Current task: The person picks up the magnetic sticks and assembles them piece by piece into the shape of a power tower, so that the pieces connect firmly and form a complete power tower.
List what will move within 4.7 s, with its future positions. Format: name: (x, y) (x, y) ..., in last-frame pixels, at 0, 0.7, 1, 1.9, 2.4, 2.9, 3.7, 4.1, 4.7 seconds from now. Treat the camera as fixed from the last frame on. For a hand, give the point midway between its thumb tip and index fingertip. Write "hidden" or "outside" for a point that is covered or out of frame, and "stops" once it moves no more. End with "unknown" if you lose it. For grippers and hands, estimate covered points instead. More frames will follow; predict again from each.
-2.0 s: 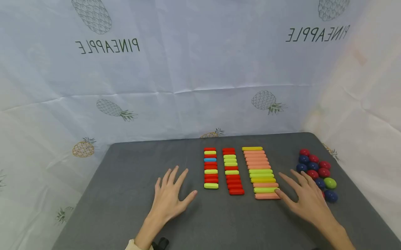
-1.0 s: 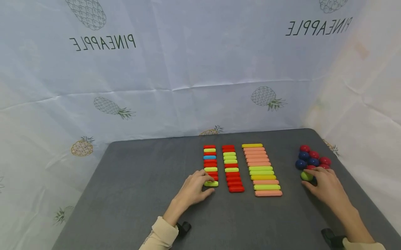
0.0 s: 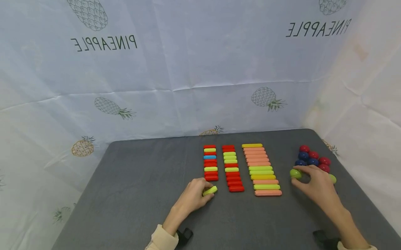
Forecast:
short lime magnetic stick: (211, 191) (215, 197) (217, 199) (215, 204) (211, 203) (210, 203) (210, 199) (211, 198) (207, 199)
green magnetic ball: (296, 174) (235, 190) (228, 193) (205, 196) (199, 201) (199, 203) (200, 203) (201, 204) (201, 216)
red magnetic ball: hidden (318, 191) (318, 191) (316, 192) (316, 192) (304, 185) (256, 181) (226, 189) (213, 187)
left hand: (214, 195) (219, 200) (221, 203) (210, 202) (207, 209) (209, 209) (210, 205) (212, 205) (211, 196)
right hand: (296, 178) (234, 193) (227, 195) (294, 182) (314, 194) (303, 186) (254, 185) (222, 192) (210, 190)

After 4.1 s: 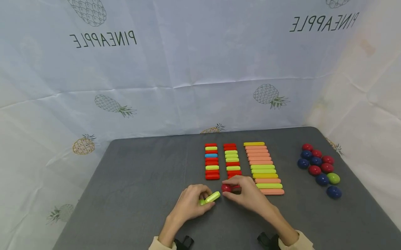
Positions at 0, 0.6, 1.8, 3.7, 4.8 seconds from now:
short lime magnetic stick: (212, 197) (208, 198) (202, 198) (206, 215) (212, 212)
green magnetic ball: (202, 203) (202, 215) (201, 215) (217, 223) (225, 216)
red magnetic ball: (227, 188) (214, 186) (202, 186) hidden hidden
short red magnetic stick: (212, 177) (212, 177) (213, 191) (204, 199) (205, 197)
dark blue magnetic ball: (334, 192) (334, 192) (334, 192) hidden (212, 185)
left hand: (213, 204) (212, 195) (205, 193) (204, 205) (207, 202)
right hand: (223, 191) (211, 189) (210, 194) unknown

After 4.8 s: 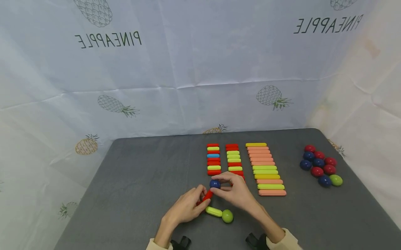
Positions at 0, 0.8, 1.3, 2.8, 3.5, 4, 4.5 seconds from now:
short lime magnetic stick: (214, 212) (215, 215) (212, 213) (210, 213) (211, 214) (209, 207) (209, 204)
green magnetic ball: (227, 216) (229, 218) (225, 215) (224, 213) (225, 215) (223, 207) (222, 204)
red magnetic ball: hidden (203, 214) hidden (198, 217) (199, 213) (198, 206) hidden
dark blue magnetic ball: (215, 185) (215, 186) (211, 186) (206, 188) (210, 189) (208, 184) (209, 182)
short red magnetic stick: (214, 173) (214, 173) (213, 173) (216, 199) (217, 201) (215, 195) (215, 192)
left hand: (209, 202) (212, 199) (208, 198) (203, 196) (211, 203) (210, 197) (210, 195)
right hand: (212, 187) (211, 187) (214, 176) (212, 200) (212, 185) (213, 175) (210, 169)

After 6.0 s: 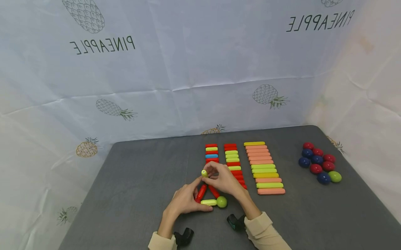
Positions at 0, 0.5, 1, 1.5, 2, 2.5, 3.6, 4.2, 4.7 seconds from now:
short lime magnetic stick: (209, 203) (209, 203) (209, 203) (208, 202) (207, 195) (208, 192) (208, 192) (209, 193) (211, 195)
green magnetic ball: (222, 202) (222, 202) (222, 202) (221, 201) (219, 190) (219, 188) (218, 189) (216, 186) (217, 185)
dark blue magnetic ball: hidden hidden (207, 181) (207, 180) (200, 176) (199, 176) (198, 176) (195, 179) (193, 185)
short red magnetic stick: (214, 192) (214, 191) (214, 191) (214, 190) (209, 182) (207, 181) (207, 181) (205, 182) (204, 185)
short lime magnetic stick: (205, 174) (205, 173) (206, 175) (206, 174) (198, 170) (196, 169) (196, 169) (192, 173) (190, 179)
short red magnetic stick: hidden hidden (210, 165) (211, 167) (213, 162) (214, 175) (217, 181) (216, 178) (216, 178)
left hand: (208, 194) (209, 193) (209, 193) (209, 192) (204, 186) (203, 183) (202, 184) (196, 189) (195, 191)
right hand: (202, 179) (204, 178) (210, 166) (209, 169) (210, 165) (209, 179) (215, 187) (213, 185) (216, 167)

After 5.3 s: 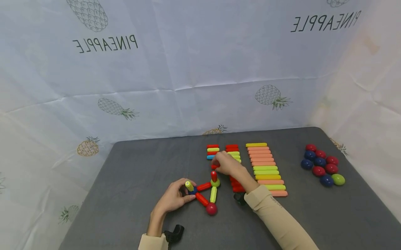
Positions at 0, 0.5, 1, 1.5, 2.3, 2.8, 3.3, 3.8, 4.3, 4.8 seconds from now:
short lime magnetic stick: (214, 194) (210, 181) (208, 177) stops
green magnetic ball: (216, 183) (203, 172) stops
red magnetic ball: (212, 209) (217, 191) (218, 187) stops
short red magnetic stick: (202, 199) (205, 192) (207, 189) stops
short red magnetic stick: (204, 187) (198, 182) stops
short red magnetic stick: (214, 176) (201, 167) (200, 164) stops
short red magnetic stick: (214, 166) (215, 154) (215, 176) (217, 179) stops
dark blue magnetic ball: (326, 181) (326, 181) (326, 181) (326, 181) (326, 181) (324, 181) (321, 181) (291, 163) (238, 161) (196, 178)
right hand: (213, 169) (213, 158) (213, 179) (214, 182) (286, 164) (317, 177) (320, 184) (288, 164) (235, 164) (192, 181)

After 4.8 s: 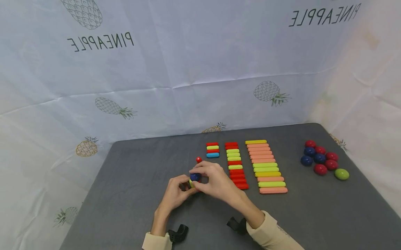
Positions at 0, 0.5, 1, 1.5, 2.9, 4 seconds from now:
red magnetic ball: (218, 185) (218, 185) (218, 185) (218, 185) (220, 190) (221, 193)
short red magnetic stick: (216, 177) (216, 177) (216, 177) (217, 177) (219, 182) (220, 185)
green magnetic ball: (341, 174) (341, 174) (341, 174) hidden (236, 150) (205, 158)
right hand: (191, 180) (186, 184) (216, 167) (327, 161) (234, 153) (202, 162)

